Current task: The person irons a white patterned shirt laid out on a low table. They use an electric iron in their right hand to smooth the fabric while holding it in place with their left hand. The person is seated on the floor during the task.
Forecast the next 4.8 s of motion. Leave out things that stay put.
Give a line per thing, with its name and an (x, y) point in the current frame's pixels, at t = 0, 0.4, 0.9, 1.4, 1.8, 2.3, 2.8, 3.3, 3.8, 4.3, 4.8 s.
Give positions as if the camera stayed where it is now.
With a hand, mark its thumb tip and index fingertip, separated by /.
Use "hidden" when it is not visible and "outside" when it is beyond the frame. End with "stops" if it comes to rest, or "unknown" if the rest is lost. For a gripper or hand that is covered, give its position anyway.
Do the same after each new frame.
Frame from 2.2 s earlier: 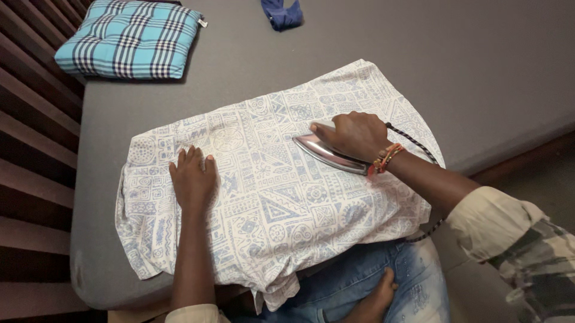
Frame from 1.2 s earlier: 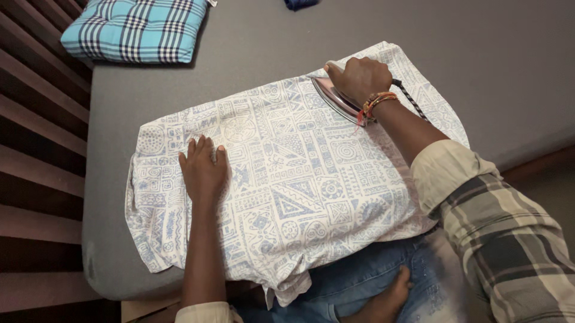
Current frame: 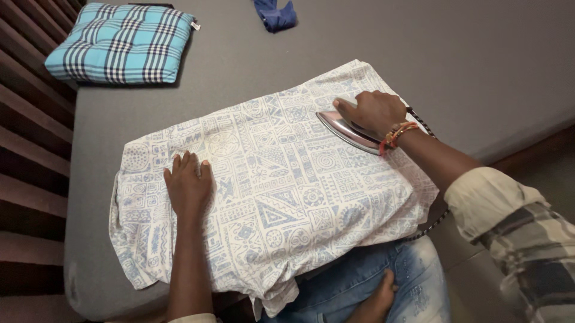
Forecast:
chrome electric iron: (356, 130) (354, 119) (352, 106) (353, 99) (353, 101) (355, 114) (354, 132) (369, 108) (373, 98) (373, 92) (376, 97)
right hand: (337, 103)/(365, 123) (338, 90)/(363, 110) (338, 76)/(362, 89) (341, 67)/(365, 81) (341, 73)/(364, 84) (336, 93)/(364, 107) (337, 113)/(367, 126) (355, 79)/(378, 98) (364, 65)/(387, 81) (364, 58)/(389, 75) (363, 71)/(386, 83)

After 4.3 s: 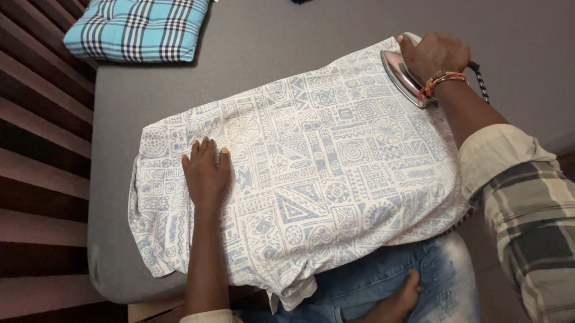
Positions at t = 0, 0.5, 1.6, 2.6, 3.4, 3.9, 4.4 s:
chrome electric iron: (408, 76) (412, 82) (404, 102) (402, 118) (398, 140) (391, 170) (374, 200)
right hand: (400, 37)/(428, 57) (399, 52)/(424, 66) (385, 78)/(413, 96) (383, 98)/(412, 112) (378, 121)/(406, 133) (370, 158)/(394, 150) (355, 197)/(372, 179)

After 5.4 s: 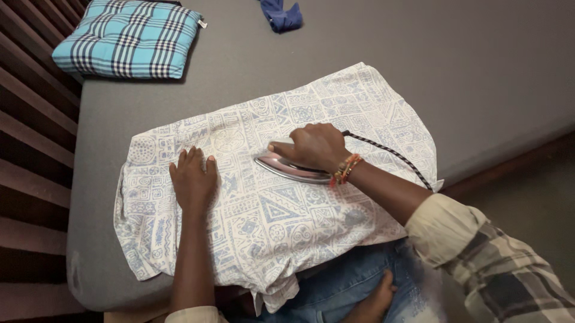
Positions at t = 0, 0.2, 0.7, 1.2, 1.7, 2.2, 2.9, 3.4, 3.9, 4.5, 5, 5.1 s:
chrome electric iron: (297, 166) (289, 157) (277, 137) (312, 132) (362, 122) (366, 141) (347, 184) (318, 224) (349, 183) (370, 142) (354, 172) (345, 181)
right hand: (271, 148)/(307, 156) (263, 137)/(298, 147) (251, 115)/(284, 128) (293, 107)/(320, 121) (349, 95)/(373, 114) (348, 123)/(374, 134) (330, 178)/(347, 170) (303, 224)/(321, 205) (324, 169)/(354, 171) (354, 115)/(378, 133) (334, 159)/(355, 155) (325, 169)/(348, 162)

